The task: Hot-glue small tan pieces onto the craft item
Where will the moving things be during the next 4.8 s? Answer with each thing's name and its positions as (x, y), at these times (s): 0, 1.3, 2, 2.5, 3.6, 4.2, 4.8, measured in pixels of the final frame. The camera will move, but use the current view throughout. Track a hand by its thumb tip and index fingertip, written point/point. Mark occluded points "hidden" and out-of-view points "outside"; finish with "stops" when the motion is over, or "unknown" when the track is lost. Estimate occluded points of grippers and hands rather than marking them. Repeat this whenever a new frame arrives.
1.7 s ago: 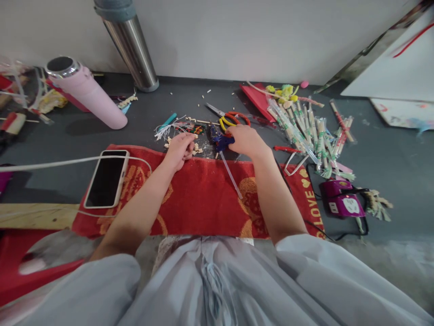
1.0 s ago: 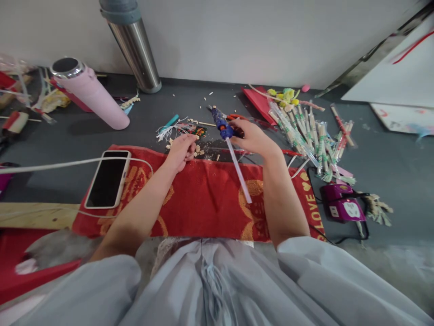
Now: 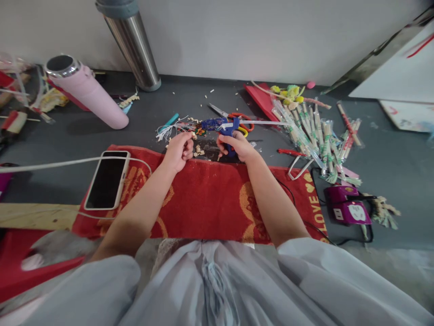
blue hot glue gun: (224, 126) (225, 128) (224, 127) (224, 127) (228, 122) (221, 141) (219, 137)
small tan wooden craft item: (194, 136) (191, 134) (190, 132) (191, 132) (185, 129) (159, 124) (170, 126)
left hand: (192, 135)/(191, 138) (190, 132)/(188, 137) (188, 131)/(184, 138) (190, 133)/(185, 138) (184, 129)/(183, 136) (157, 125)/(161, 129) (169, 125)/(169, 131)
right hand: (217, 137)/(220, 144) (216, 140)/(223, 147) (215, 139)/(223, 146) (215, 141)/(222, 148) (226, 135)/(225, 128) (236, 144)/(224, 136) (242, 137)/(235, 135)

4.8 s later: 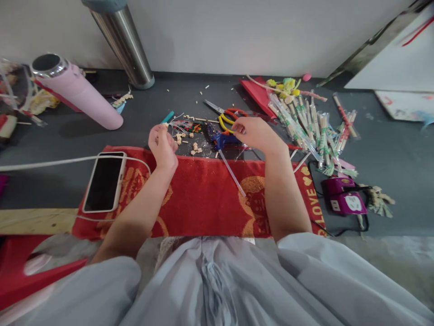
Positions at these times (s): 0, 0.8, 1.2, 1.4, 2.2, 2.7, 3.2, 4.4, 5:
small tan wooden craft item: (165, 125) (169, 126) (170, 127) (171, 126) (197, 137) stops
tiny tan stick piece: (216, 155) (216, 155) (211, 155) (209, 155) (201, 138) (200, 138) (201, 138) hidden hidden
left hand: (164, 124)/(165, 130) (167, 121)/(170, 132) (168, 122)/(170, 131) (170, 123)/(171, 131) (199, 134)/(194, 139) (199, 135)/(193, 141) stops
right hand: (238, 133)/(232, 131) (211, 155)/(209, 157) (210, 155)/(208, 156) (209, 155)/(208, 156) (201, 139)/(203, 140) (201, 138)/(202, 140) (201, 138)/(203, 141) (195, 142)/(196, 139) (194, 143)/(197, 142)

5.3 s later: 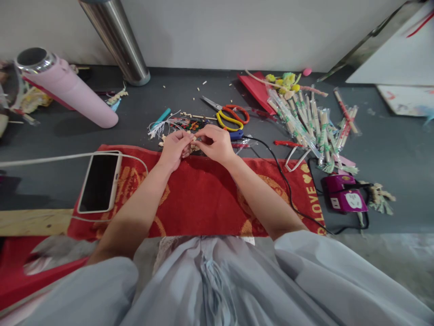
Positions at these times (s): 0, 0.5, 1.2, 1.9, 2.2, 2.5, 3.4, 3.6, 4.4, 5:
left hand: (196, 136)/(188, 143) (196, 135)/(189, 143) (195, 134)/(190, 141) (196, 134)/(191, 141) (197, 133)/(191, 141) (197, 133)/(190, 140) (193, 138)/(198, 132) (193, 138)/(197, 134) (192, 138)/(194, 136) (192, 136)/(190, 139)

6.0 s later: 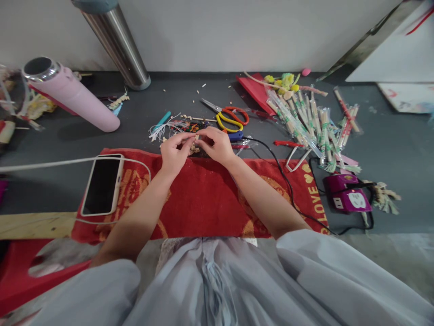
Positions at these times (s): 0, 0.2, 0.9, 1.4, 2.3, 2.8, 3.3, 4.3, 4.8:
left hand: (195, 137)/(195, 136) (195, 137)/(195, 138) (185, 134)/(187, 138) unknown

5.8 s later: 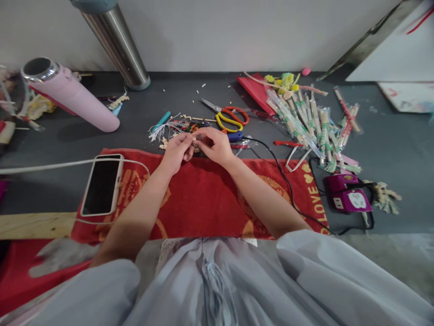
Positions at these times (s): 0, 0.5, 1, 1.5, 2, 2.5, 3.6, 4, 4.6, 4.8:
blue hot glue gun: (233, 137) (233, 137) (233, 137) (233, 137) (233, 137) (233, 137) (220, 116) (225, 106) (221, 118) (221, 119)
small tan wooden craft item: (194, 139) (193, 137) (194, 136) (195, 138) (190, 134) (191, 134) (187, 132) (187, 136) stops
left hand: (196, 133)/(192, 144) (196, 134)/(193, 141) (198, 136)/(194, 138) (197, 134)/(192, 139) (194, 133)/(188, 137) (195, 132)/(189, 137) (190, 130)/(186, 137) (189, 135)/(185, 139) (184, 127)/(182, 140) (184, 127)/(181, 141)
right hand: (194, 142)/(192, 136) (195, 139)/(194, 137) (196, 139)/(195, 138) (196, 141)/(195, 140) (202, 155)/(199, 157) (231, 129)/(228, 130) (225, 130)/(222, 118) (219, 119)/(220, 129) (220, 131)/(226, 141) (219, 133)/(225, 143)

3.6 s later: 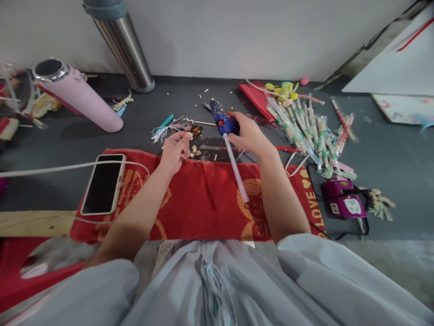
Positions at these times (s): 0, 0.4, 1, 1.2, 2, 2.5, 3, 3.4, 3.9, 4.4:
blue hot glue gun: (222, 120) (229, 112) (225, 122) (225, 124) (226, 124) (227, 125) (228, 124) (231, 121) (220, 142) (222, 140)
right hand: (227, 134)/(224, 122) (222, 124)/(222, 133) (223, 135)/(228, 145) (222, 136)/(227, 146) (223, 137)/(231, 147) (223, 137)/(229, 146) (225, 137)/(229, 145) (231, 135)/(230, 129) (236, 144)/(225, 136) (201, 158)/(201, 160)

